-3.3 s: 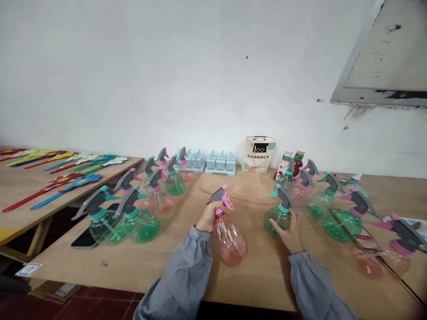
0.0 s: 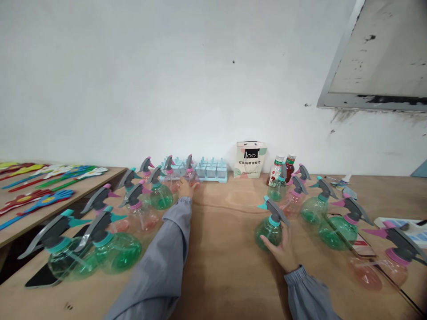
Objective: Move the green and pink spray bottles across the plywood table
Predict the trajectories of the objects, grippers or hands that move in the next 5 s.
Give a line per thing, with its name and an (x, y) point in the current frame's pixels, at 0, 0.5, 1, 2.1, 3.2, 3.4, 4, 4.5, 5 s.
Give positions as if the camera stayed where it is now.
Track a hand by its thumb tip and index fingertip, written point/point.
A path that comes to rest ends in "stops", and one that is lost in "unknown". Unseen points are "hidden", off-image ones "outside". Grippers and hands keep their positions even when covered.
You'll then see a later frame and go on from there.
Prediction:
green spray bottle with teal trigger: (270, 228) (252, 229) (219, 235) (212, 257) (214, 248) (217, 241) (181, 218) (177, 215) (182, 194)
pink spray bottle with pink trigger: (294, 197) (294, 197) (294, 197) (269, 216) stops
left hand: (198, 183)/(185, 176) (235, 222)/(225, 197) (226, 216)/(225, 203) (222, 226)/(229, 220) (219, 218)/(226, 211) (216, 213)/(220, 210) (187, 199)/(185, 202) (184, 211)/(163, 200) (191, 194)/(177, 187)
right hand: (263, 233)/(272, 220) (249, 233)/(254, 219) (276, 206)/(295, 197) (257, 220)/(274, 209) stops

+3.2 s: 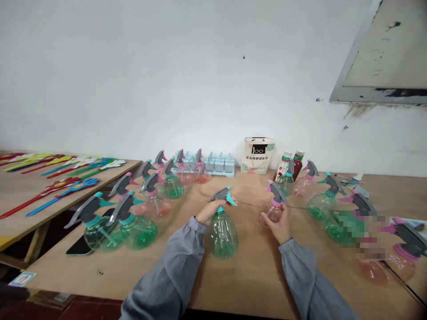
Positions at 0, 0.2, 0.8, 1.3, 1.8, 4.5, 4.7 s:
green spray bottle with teal trigger: (223, 229) (226, 224) (193, 204) (190, 202) (193, 185) (195, 182) (195, 182)
pink spray bottle with pink trigger: (274, 210) (274, 210) (274, 210) (273, 210) (274, 210) (230, 233) (229, 235)
green spray bottle with teal trigger: (286, 181) (286, 181) (286, 181) (286, 181) (286, 181) (278, 209) (278, 209)
left hand: (227, 207)/(233, 201) (224, 202)/(228, 200) (197, 189)/(196, 192) (195, 200)/(176, 189) (200, 186)/(187, 179) (236, 210)/(242, 206) (234, 209)/(243, 206)
right hand: (263, 213)/(279, 203) (263, 213)/(278, 202) (262, 213)/(278, 202) (263, 213)/(278, 202) (262, 214)/(277, 202) (274, 218)/(286, 208) (273, 218)/(286, 208)

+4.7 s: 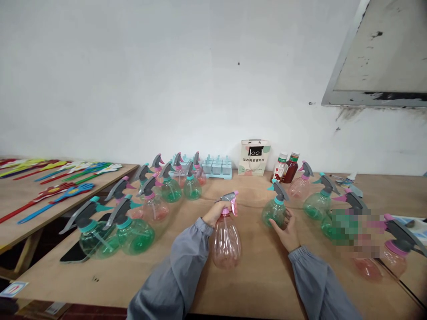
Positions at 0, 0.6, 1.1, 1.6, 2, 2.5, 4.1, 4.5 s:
pink spray bottle with pink trigger: (226, 236) (226, 236) (228, 237) (185, 210) (179, 206) (177, 199) stops
green spray bottle with teal trigger: (275, 210) (274, 210) (275, 211) (273, 210) (273, 211) (273, 210) (220, 244) (223, 247)
pink spray bottle with pink trigger: (383, 255) (383, 255) (383, 255) (383, 255) (383, 255) (383, 255) (346, 251) (286, 215)
left hand: (231, 211)/(240, 207) (232, 212)/(236, 210) (232, 210)/(235, 211) (189, 192)/(190, 191) (185, 189)/(181, 188) (187, 195)/(176, 195) (225, 215)/(232, 209) (226, 216)/(235, 210)
right hand: (271, 219)/(282, 208) (270, 218)/(282, 209) (270, 219)/(282, 208) (269, 219)/(282, 208) (269, 219)/(281, 208) (268, 219)/(280, 208) (329, 253)/(342, 242) (277, 220)/(286, 207)

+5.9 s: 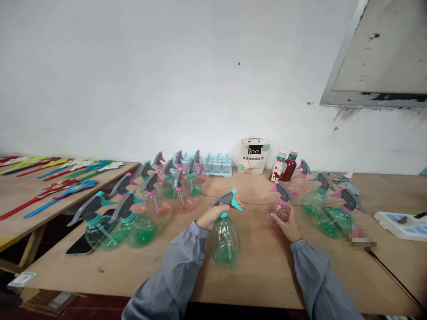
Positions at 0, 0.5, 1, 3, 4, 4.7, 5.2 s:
green spray bottle with teal trigger: (225, 235) (190, 224) (168, 218) (171, 215) stops
pink spray bottle with pink trigger: (281, 209) (280, 209) (281, 209) (227, 229) (228, 234) (228, 229) (220, 214)
green spray bottle with pink trigger: (338, 218) (338, 218) (338, 218) (303, 217) (279, 217) stops
left hand: (230, 211)/(239, 204) (196, 202)/(195, 201) (175, 197)/(167, 195) (232, 208)/(239, 197) (232, 209)/(241, 201) (232, 209)/(240, 200) (229, 200)/(230, 194)
right hand: (271, 213)/(281, 201) (271, 214)/(281, 202) (271, 213)/(281, 202) (294, 213)/(309, 207) (272, 217)/(283, 207) stops

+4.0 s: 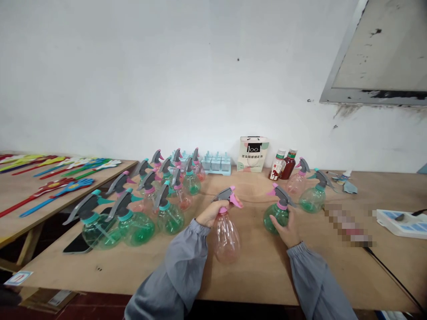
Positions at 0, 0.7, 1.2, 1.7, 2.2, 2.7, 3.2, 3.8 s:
pink spray bottle with pink trigger: (225, 232) (226, 227) (218, 212) (213, 206) (211, 178) (214, 170) stops
green spray bottle with pink trigger: (278, 215) (278, 215) (278, 215) (277, 215) (277, 214) (274, 214) (254, 216) (224, 233)
left hand: (230, 207)/(239, 200) (231, 207)/(238, 198) (227, 198)/(228, 192) (223, 210)/(204, 192) (218, 184)/(204, 176) (222, 173)/(205, 167) (261, 219)/(244, 188) (227, 203)/(232, 197)
right hand: (271, 215)/(282, 205) (271, 215)/(281, 205) (271, 215)/(282, 205) (271, 215)/(281, 205) (271, 217)/(281, 206) (268, 220)/(278, 207) (245, 228)/(254, 211) (310, 190)/(339, 193)

